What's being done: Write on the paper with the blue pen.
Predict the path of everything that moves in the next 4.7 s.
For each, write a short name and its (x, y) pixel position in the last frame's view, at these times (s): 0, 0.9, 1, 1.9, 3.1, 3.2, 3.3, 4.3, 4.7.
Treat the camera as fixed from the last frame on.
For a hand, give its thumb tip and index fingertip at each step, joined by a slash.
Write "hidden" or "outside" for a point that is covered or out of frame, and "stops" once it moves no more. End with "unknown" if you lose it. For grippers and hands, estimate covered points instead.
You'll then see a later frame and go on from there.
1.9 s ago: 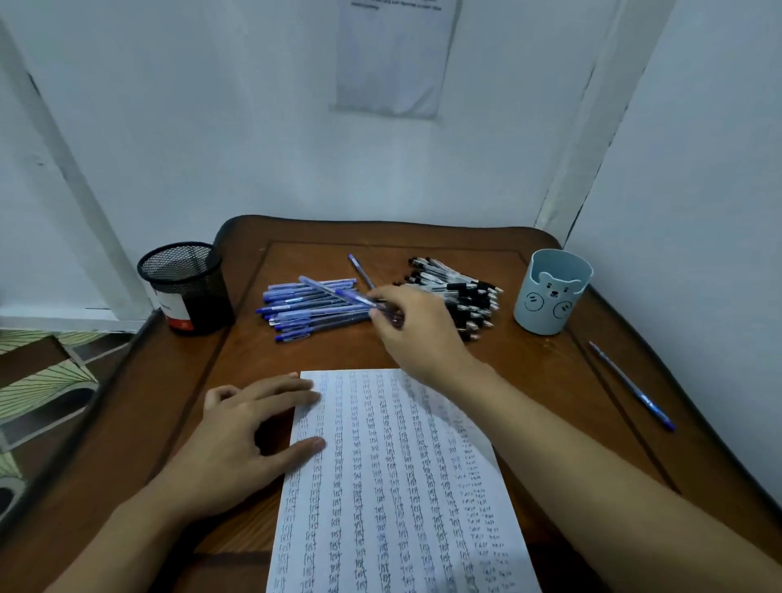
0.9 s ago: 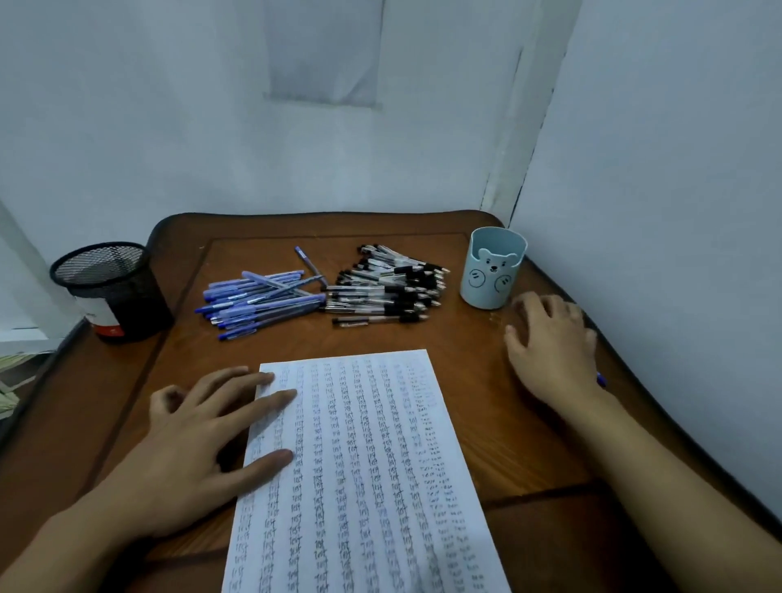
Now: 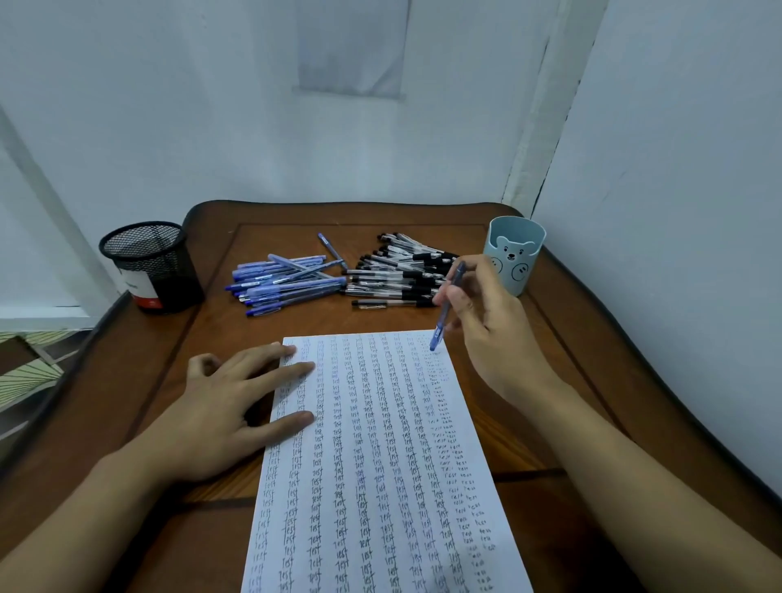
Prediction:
blue ballpoint pen: (447, 307) (484, 309) (485, 317) (493, 340) (494, 342) (494, 340) (495, 340) (498, 330) (495, 327)
right hand: (450, 286)/(446, 276) (438, 302)/(440, 320) (450, 298)/(433, 329) (444, 377)/(457, 372) (444, 379)/(458, 373) (445, 377)/(461, 371) (445, 377)/(462, 372) (441, 358)/(467, 364) (494, 288)/(469, 309)

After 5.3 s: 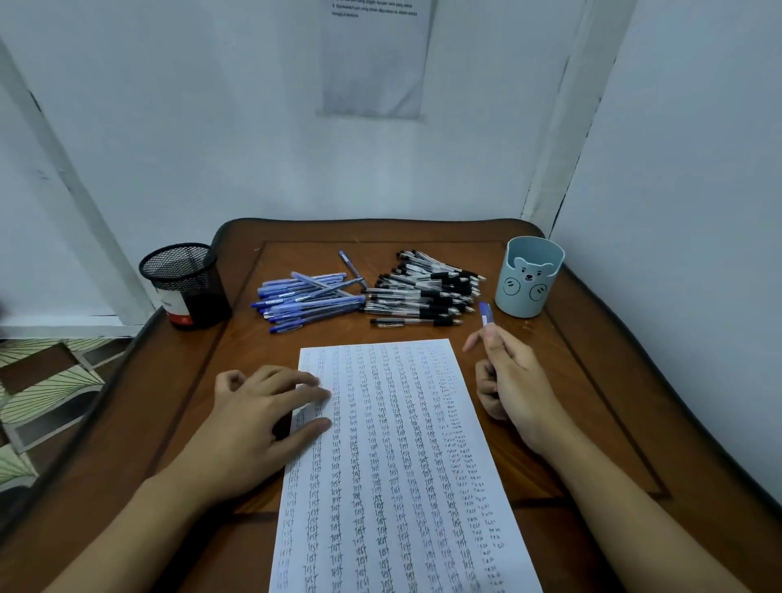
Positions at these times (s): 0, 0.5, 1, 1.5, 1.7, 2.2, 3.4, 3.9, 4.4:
blue ballpoint pen: (491, 336) (464, 343) (418, 344) (358, 322) (330, 292) (306, 295) hidden hidden hidden
sheet of paper with handwriting: (391, 467) (391, 467) (391, 467) (391, 467) (391, 467) (391, 467) (391, 467) (391, 467) (436, 394)
left hand: (325, 420)/(332, 396) (319, 408)/(330, 392) (312, 410)/(320, 394) (297, 421)/(310, 392) (293, 409)/(303, 384) (293, 394)/(300, 372) (269, 368)/(277, 369) (312, 395)/(324, 376) (389, 377)/(399, 363)
right hand: (486, 325)/(467, 352) (462, 334)/(451, 364) (425, 355)/(416, 349) (363, 324)/(357, 318) (339, 293)/(335, 287) (329, 287)/(329, 289) (356, 295)/(350, 292) (382, 339)/(379, 340) (468, 364)/(469, 359)

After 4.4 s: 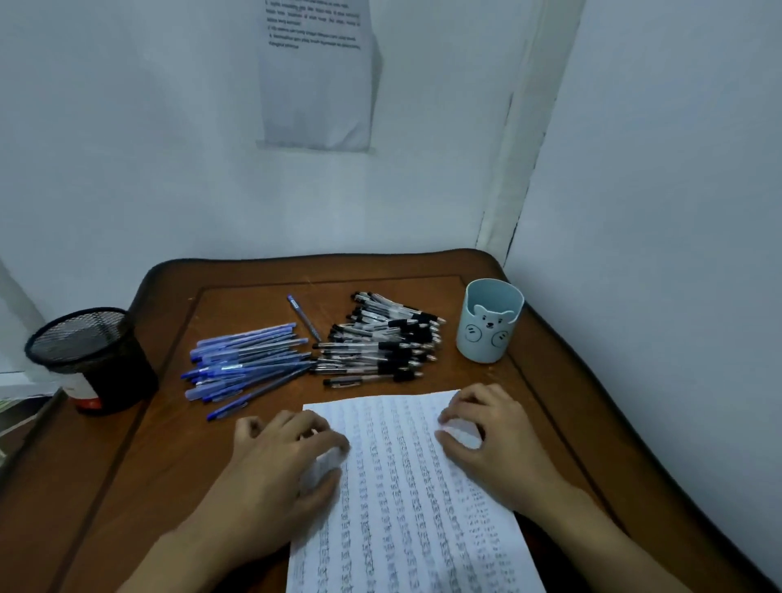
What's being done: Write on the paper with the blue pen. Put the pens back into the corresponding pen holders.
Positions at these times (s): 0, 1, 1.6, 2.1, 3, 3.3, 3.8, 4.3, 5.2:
sheet of paper with handwriting: (401, 494) (454, 500) (450, 499) (436, 507) (427, 477) stops
teal bear pen holder: (489, 322) (490, 321) (344, 323) (274, 387) (200, 444) (139, 436) (128, 428) (117, 435) (109, 448)
bunch of blue pens: hidden hidden hidden hidden (236, 386) (236, 386) (226, 400) (220, 402) (219, 398)
left hand: (347, 461)/(358, 439) (507, 321)/(477, 273) (365, 331)/(321, 267) (290, 408)/(259, 334) (216, 480)/(171, 394) (150, 474)/(106, 384) (132, 463)/(83, 389) (111, 475)/(66, 393) (139, 465)/(78, 401)
right hand: (434, 429)/(435, 423) (466, 422)/(472, 406) (437, 414)/(424, 388) (401, 405)/(414, 375) (311, 403)/(306, 402) (278, 382)/(273, 367) (256, 395)/(252, 352) (253, 401)/(248, 379) (239, 399)/(243, 381)

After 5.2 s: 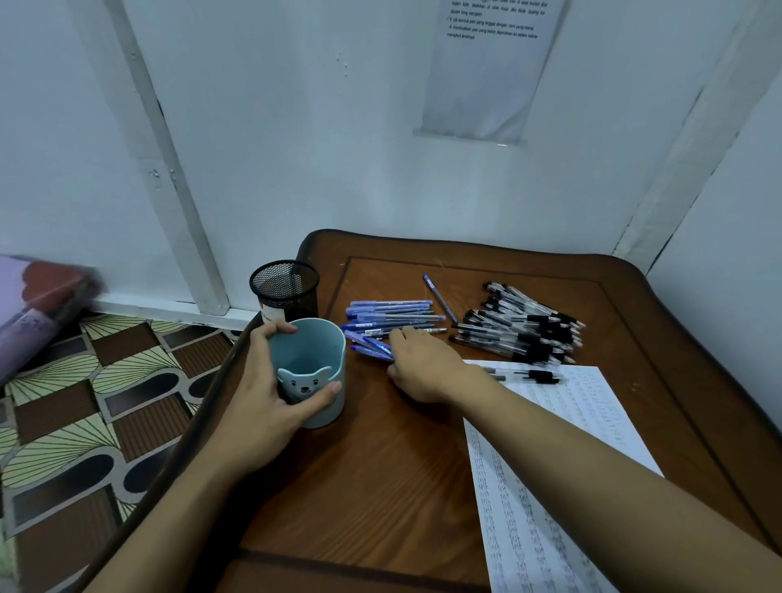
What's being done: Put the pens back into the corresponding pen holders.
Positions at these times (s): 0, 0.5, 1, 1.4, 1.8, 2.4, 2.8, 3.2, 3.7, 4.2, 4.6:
teal bear pen holder: (309, 372) (317, 374) (340, 372) (345, 372) (343, 375) (326, 367) (312, 360) (304, 362) (307, 365) (312, 370) (315, 370)
bunch of blue pens: (381, 352) (432, 318) (412, 260) (372, 285) (365, 322) (315, 326) stops
bunch of blue pens: (391, 328) (391, 328) (391, 328) (391, 328) (391, 328) (391, 328) (379, 327) (377, 331) (384, 329) (410, 315) (440, 319)
left hand: (336, 390)/(299, 329) (343, 396)/(307, 327) (369, 386)/(331, 322) (376, 386)/(332, 319) (371, 389)/(332, 321) (354, 383)/(312, 317) (340, 379)/(294, 309) (331, 383)/(290, 315) (336, 384)/(291, 315) (341, 389)/(295, 324) (341, 387)/(297, 323)
right hand: (388, 358)/(390, 343) (403, 304)/(407, 314) (396, 224)/(403, 269) (354, 259)/(348, 309) (325, 310)/(331, 318) (395, 280)/(397, 289) (395, 335)/(391, 309) (397, 342)/(390, 321) (395, 350)/(393, 334) (393, 323)/(398, 323) (418, 316)/(421, 313)

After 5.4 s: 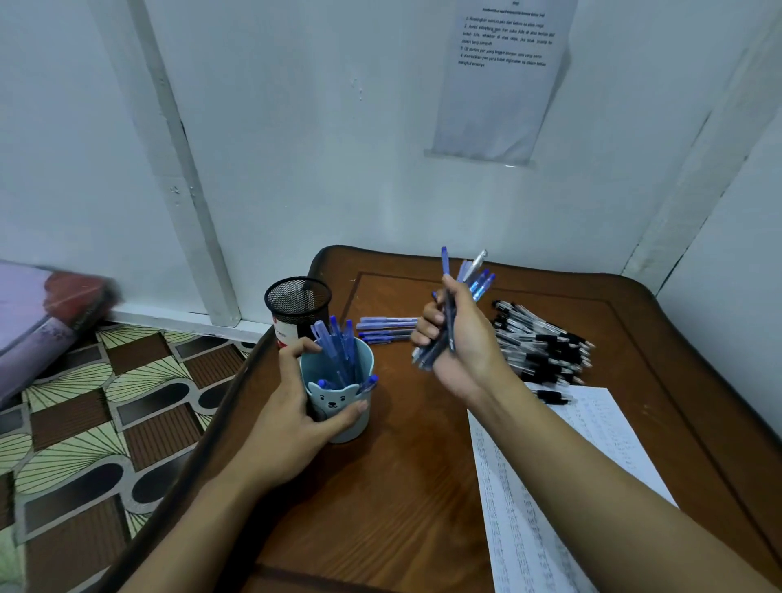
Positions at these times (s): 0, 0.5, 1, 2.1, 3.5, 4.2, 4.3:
teal bear pen holder: (337, 390) (351, 393) (360, 396) (356, 392) (342, 399) (364, 394) (366, 394)
bunch of blue pens: (451, 311) (388, 306) (365, 305) (365, 352) (365, 352) hidden hidden
bunch of blue pens: (391, 329) (391, 329) (391, 329) (391, 329) (395, 347) (405, 278) (392, 294)
left hand: (365, 405)/(327, 345) (378, 402)/(343, 347) (387, 404)/(349, 340) (389, 404)/(352, 337) (367, 413)/(335, 362) (395, 404)/(356, 339) (396, 404)/(348, 339)
right hand: (441, 276)/(441, 304) (364, 279)/(376, 290) (333, 290)/(345, 305) (417, 302)/(413, 307) (410, 358)/(407, 347) (392, 278)/(388, 264) (379, 295)/(375, 277)

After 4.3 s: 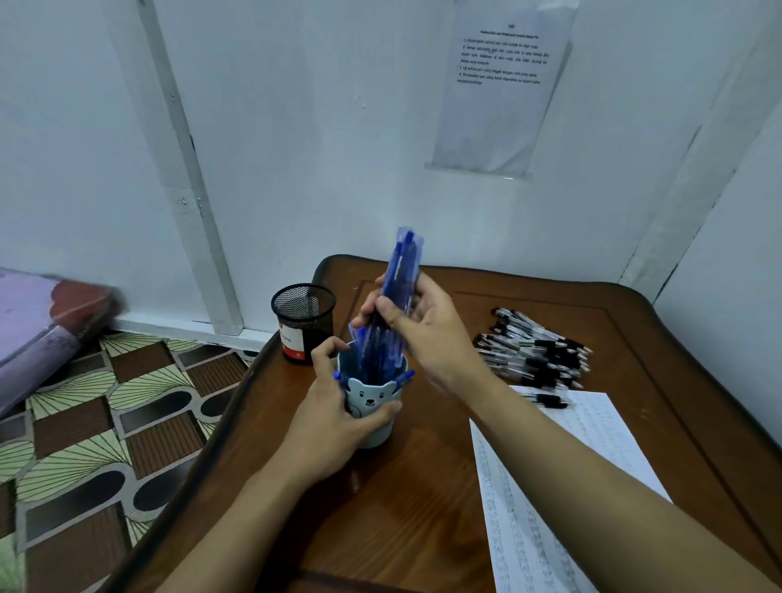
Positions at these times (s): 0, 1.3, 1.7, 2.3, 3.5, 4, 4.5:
teal bear pen holder: (370, 395) (360, 398) (360, 383) (363, 378) (367, 399) (368, 397) (388, 393)
bunch of blue pens: (395, 300) (377, 349) (377, 349) (377, 349) hidden hidden hidden
blue ballpoint pen: hidden hidden (449, 321) (422, 274) hidden hidden hidden
left hand: (400, 404)/(353, 342) (385, 405)/(345, 350) (382, 385)/(349, 347) (388, 381)/(356, 340) (394, 412)/(345, 336) (393, 412)/(350, 340) (381, 414)/(363, 367)
right hand: (384, 299)/(379, 282) (395, 290)/(382, 306) (450, 312)/(458, 310) (423, 272)/(443, 234) (388, 339)/(370, 338) (403, 361)/(391, 344) (386, 402)/(401, 342)

